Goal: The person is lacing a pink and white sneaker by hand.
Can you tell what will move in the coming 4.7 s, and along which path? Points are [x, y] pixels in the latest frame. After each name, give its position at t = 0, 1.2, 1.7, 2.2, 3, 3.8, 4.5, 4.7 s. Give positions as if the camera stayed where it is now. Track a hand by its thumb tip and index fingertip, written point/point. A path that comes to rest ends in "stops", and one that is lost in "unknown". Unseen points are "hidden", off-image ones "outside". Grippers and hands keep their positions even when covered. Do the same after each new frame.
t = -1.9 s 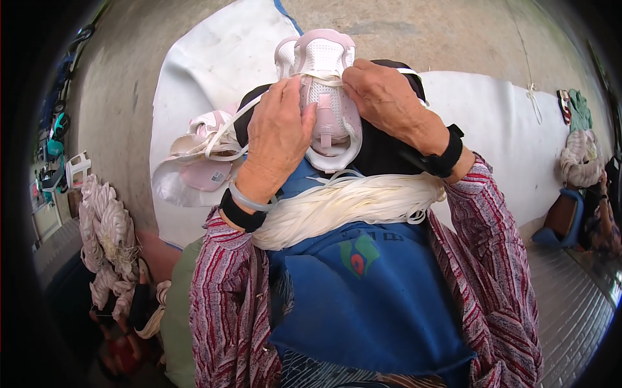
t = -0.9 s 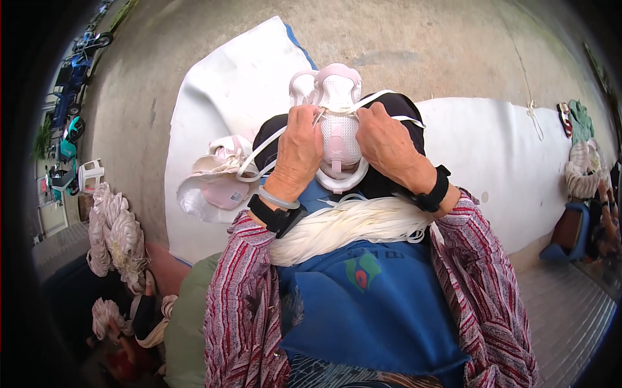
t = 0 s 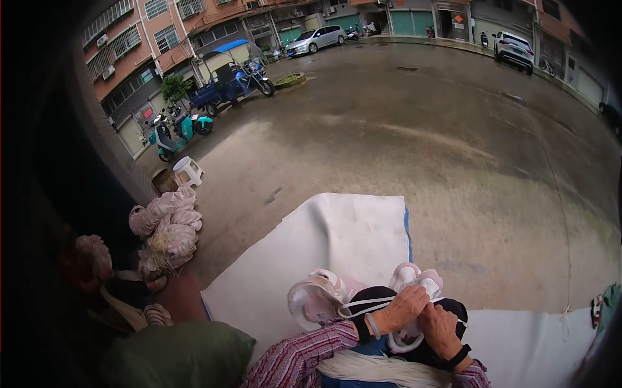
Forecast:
white shoelace: [384, 302] [419, 297] [409, 299] [412, 304] [424, 302] [427, 303] [417, 304] [418, 302]
left hand: [420, 304]/[421, 301] [404, 325]/[403, 325] [401, 322]/[401, 323] [397, 311]/[400, 309] [395, 341]/[401, 328] [236, 257]/[235, 272] [353, 276]/[359, 264] [407, 293]/[406, 289]
right hand: [426, 316]/[428, 312] [426, 318]/[429, 312] [417, 307]/[420, 304] [406, 318]/[404, 314] [400, 333]/[402, 330] [527, 323]/[524, 325] [474, 309]/[474, 307] [430, 305]/[433, 302]

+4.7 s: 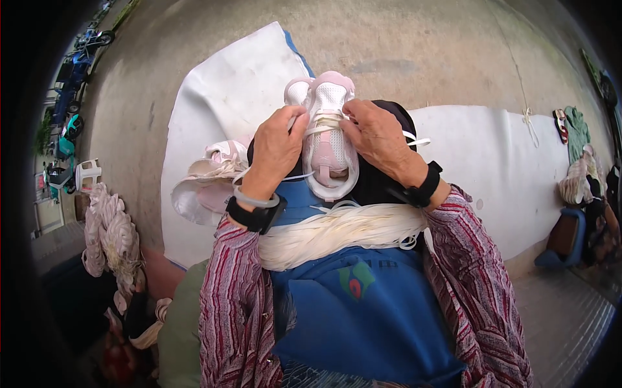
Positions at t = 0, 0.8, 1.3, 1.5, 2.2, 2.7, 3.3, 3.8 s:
left hand: [303, 116]/[301, 112] [317, 117]/[313, 112] [315, 122]/[304, 128] [309, 126]/[301, 128] [302, 135]/[295, 136] [300, 132]/[299, 123] [307, 139]/[310, 132] [300, 134]/[301, 129]
right hand: [348, 120]/[350, 114] [339, 121]/[345, 120] [356, 121]/[360, 122] [350, 132]/[357, 131] [348, 134]/[350, 127] [374, 145]/[376, 140] [383, 158]/[381, 144] [373, 152]/[368, 145]

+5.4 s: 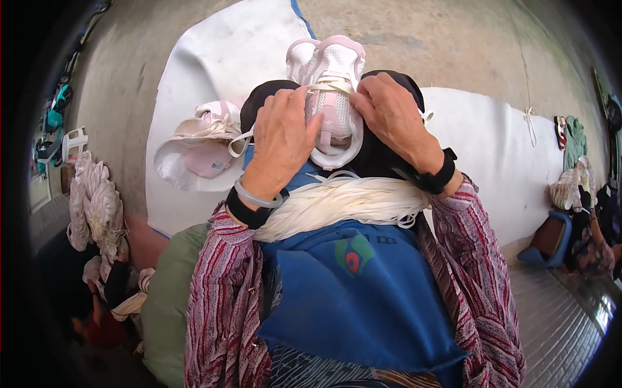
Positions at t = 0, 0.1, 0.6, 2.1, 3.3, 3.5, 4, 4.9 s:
left hand: [313, 115]/[304, 92] [308, 109]/[305, 89] [309, 103]/[318, 89] [320, 109]/[320, 106] [326, 102]/[332, 95] [326, 98]/[333, 89] [327, 98]/[327, 88] [433, 221]/[451, 213]
right hand: [353, 100]/[365, 96] [354, 110]/[369, 104] [358, 112]/[360, 100] [361, 130]/[358, 124] [353, 105]/[357, 103] [356, 104]/[361, 102] [351, 105]/[359, 107] [371, 87]/[368, 95]

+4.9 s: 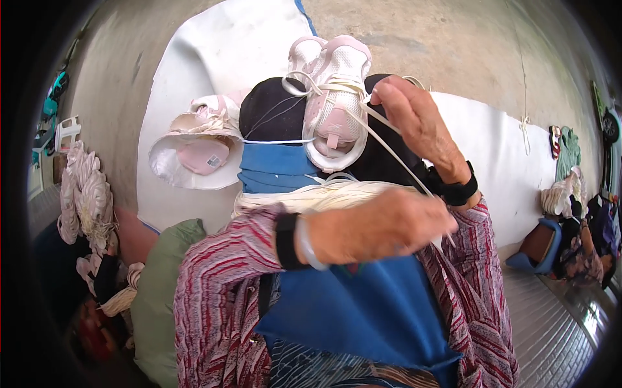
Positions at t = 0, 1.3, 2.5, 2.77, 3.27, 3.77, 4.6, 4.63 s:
white shoelace: [340, 91] [340, 86] [345, 89] [327, 91] [331, 86] [333, 87] [349, 83] [346, 85]
left hand: [434, 230]/[451, 224] [332, 100]/[327, 97] [333, 106]/[330, 100] [318, 110]/[316, 106] [316, 105]/[315, 100] [317, 105]/[315, 101] [334, 98]/[332, 95] [332, 99]/[329, 96]
right hand: [380, 94]/[375, 101] [359, 106]/[363, 102] [346, 112]/[349, 111] [330, 112]/[336, 111] [332, 117]/[336, 108] [334, 117]/[338, 109] [355, 110]/[360, 102] [353, 109]/[358, 102]

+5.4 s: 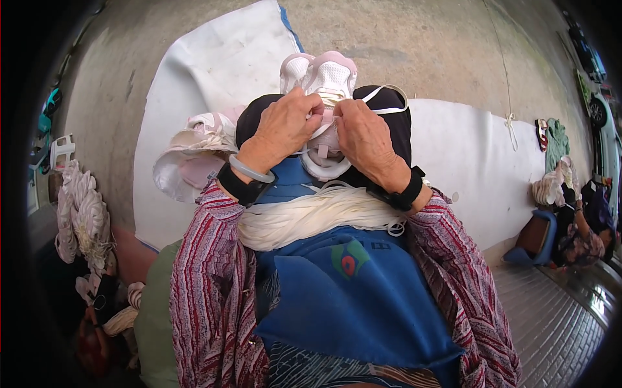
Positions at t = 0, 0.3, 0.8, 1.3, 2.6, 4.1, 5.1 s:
left hand: [317, 116]/[315, 113] [300, 114]/[297, 114] [310, 111]/[302, 128] [245, 70]/[266, 79] [302, 96]/[298, 92] [314, 114]/[307, 113] [312, 107]/[309, 102]
right hand: [339, 119]/[341, 116] [343, 125]/[342, 111] [311, 149]/[303, 138] [299, 169]/[300, 164] [335, 113]/[343, 107] [338, 131]/[325, 114] [336, 131]/[345, 117]

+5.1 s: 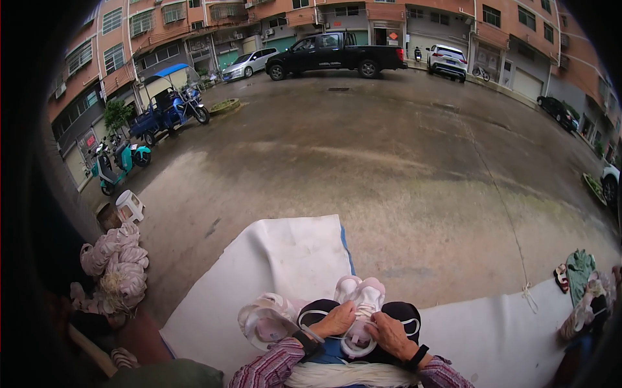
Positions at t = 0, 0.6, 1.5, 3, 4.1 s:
right hand: [367, 328]/[373, 320] [368, 328]/[372, 326] [384, 333]/[385, 329] [376, 325]/[373, 318] [382, 321]/[381, 315]

